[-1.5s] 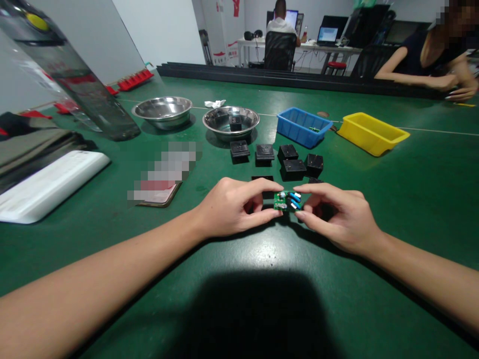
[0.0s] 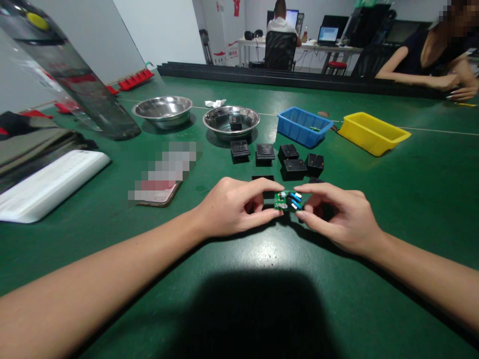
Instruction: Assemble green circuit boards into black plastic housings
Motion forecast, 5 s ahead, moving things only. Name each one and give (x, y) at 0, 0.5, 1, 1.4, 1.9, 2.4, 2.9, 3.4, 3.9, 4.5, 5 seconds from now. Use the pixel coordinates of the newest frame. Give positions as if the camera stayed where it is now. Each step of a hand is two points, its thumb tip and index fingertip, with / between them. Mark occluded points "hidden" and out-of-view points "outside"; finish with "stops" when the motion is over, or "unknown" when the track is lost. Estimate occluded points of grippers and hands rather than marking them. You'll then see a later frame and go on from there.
green circuit board: (288, 200) (288, 200) (288, 200) (289, 201) (298, 187) stops
left hand: (278, 214)/(282, 192) (279, 213)/(282, 193) (278, 213)/(283, 192) (278, 214)/(284, 193) (267, 200)/(266, 171) (264, 193)/(265, 180) (263, 192)/(266, 179) (263, 193)/(264, 177) (263, 196)/(261, 176) (262, 186)/(260, 173) (262, 187)/(266, 169)
right hand: (299, 213)/(294, 194) (298, 214)/(294, 194) (295, 216)/(293, 194) (297, 216)/(292, 196) (300, 202)/(301, 185) stops

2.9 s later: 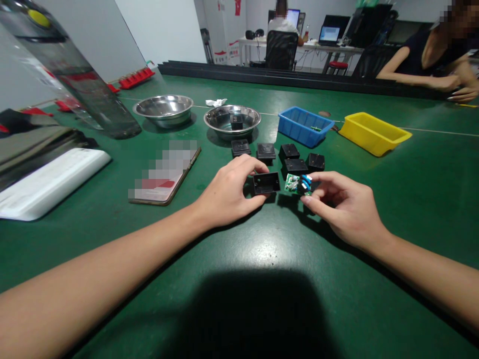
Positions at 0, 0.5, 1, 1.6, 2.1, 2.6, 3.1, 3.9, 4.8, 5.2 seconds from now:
left hand: (264, 192)/(267, 178) (264, 192)/(265, 177) (263, 195)/(262, 175) (263, 186)/(261, 172) (263, 186)/(267, 168) (265, 187)/(268, 172) (265, 189)/(268, 173) stops

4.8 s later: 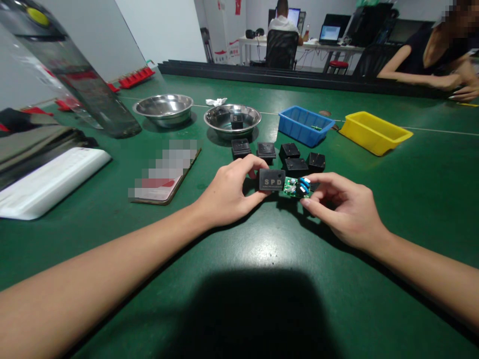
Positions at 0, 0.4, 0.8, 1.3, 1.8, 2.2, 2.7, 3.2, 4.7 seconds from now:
green circuit board: (297, 187) (297, 187) (297, 187) (297, 187) (298, 188) (298, 188) (295, 194) (288, 210) (292, 199)
black plastic housing marked SPD: (272, 179) (272, 179) (271, 179) (270, 180) (265, 182) (265, 185) (269, 193) (269, 193) (271, 186)
left hand: (267, 191)/(267, 175) (268, 191)/(267, 176) (268, 190)/(266, 176) (267, 192)/(267, 174) (270, 194)/(263, 181) (265, 195)/(262, 183) (281, 210)/(282, 186) (280, 209)/(276, 212) (269, 201)/(268, 182)
right hand: (301, 202)/(300, 184) (302, 203)/(301, 185) (302, 203)/(301, 184) (302, 202)/(301, 185) (302, 201)/(302, 184) (302, 201)/(303, 185) (301, 209)/(297, 193) (297, 221)/(298, 220) (302, 210)/(299, 201)

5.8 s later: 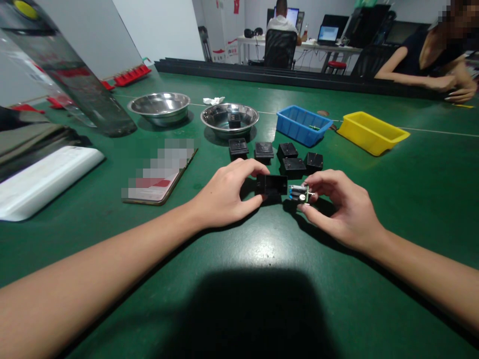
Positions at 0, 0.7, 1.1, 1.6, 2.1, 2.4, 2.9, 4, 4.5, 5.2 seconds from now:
green circuit board: (302, 193) (295, 202) (295, 202) hidden hidden hidden hidden hidden hidden hidden
black plastic housing marked SPD: (272, 187) (273, 200) (277, 201) (282, 197) (278, 204) (278, 211) (284, 208) (290, 207) stops
left hand: (261, 194)/(267, 179) (269, 207)/(278, 191) (273, 210)/(282, 194) (281, 211)/(275, 192) (290, 224)/(281, 194) (297, 245)/(301, 193) (290, 231)/(292, 191) (294, 236)/(300, 194) stops
right hand: (303, 207)/(305, 187) (303, 211)/(295, 195) (297, 213)/(289, 194) (294, 214)/(298, 201) (290, 213)/(293, 210) (294, 222)/(293, 218) (294, 212)/(294, 215) (301, 206)/(306, 206) (300, 207)/(305, 209) (297, 206)/(302, 211)

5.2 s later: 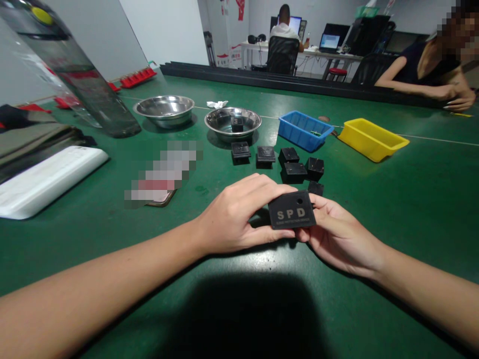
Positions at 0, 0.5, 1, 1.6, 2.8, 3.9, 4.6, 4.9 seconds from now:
green circuit board: hidden hidden hidden (273, 200) (261, 190) (261, 189) (269, 202) (265, 203)
black plastic housing marked SPD: (292, 210) (292, 211) (292, 212) (267, 202) (261, 194) (261, 193) (268, 209) (268, 209)
flat black plastic lid: (316, 189) (316, 189) (316, 189) (316, 189) (274, 250) (286, 225) (289, 209) (283, 202)
left hand: (296, 240)/(300, 199) (295, 238)/(301, 198) (296, 239)/(301, 199) (279, 211)/(280, 191) (269, 201)/(267, 186) (270, 202)/(268, 185) (282, 232)/(280, 197) (280, 214)/(276, 199)
right hand: (299, 211)/(304, 216) (300, 212)/(299, 210) (303, 213)/(299, 213) (292, 232)/(275, 205) (285, 274)/(277, 268) (301, 228)/(292, 225) (303, 217)/(292, 213) (294, 212)/(286, 208)

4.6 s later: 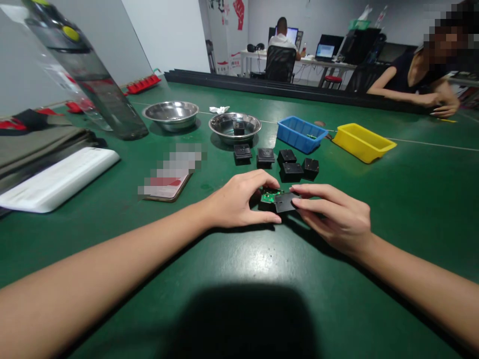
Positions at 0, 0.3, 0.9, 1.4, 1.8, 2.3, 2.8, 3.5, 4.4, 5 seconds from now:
green circuit board: (269, 197) (266, 198) (273, 202) (279, 204) (280, 205) hidden hidden hidden hidden hidden
black plastic housing marked SPD: (269, 203) (268, 204) (273, 212) (279, 211) stops
flat black plastic lid: (287, 202) (281, 196) (282, 203) (309, 182) (302, 193) (285, 201) (282, 203) stops
left hand: (281, 223)/(279, 193) (279, 208)/(275, 194) (279, 216)/(278, 198) (276, 218)/(275, 201) (277, 218)/(277, 199) (278, 214)/(276, 196) (278, 211)/(275, 199) (276, 213)/(272, 201) (275, 210)/(272, 199) (278, 214)/(275, 213)
right hand: (300, 209)/(290, 206) (291, 205)/(285, 201) (288, 212)/(290, 204) (315, 190)/(315, 186) (303, 198)/(300, 191) (291, 210)/(292, 203) (287, 213)/(285, 209) stops

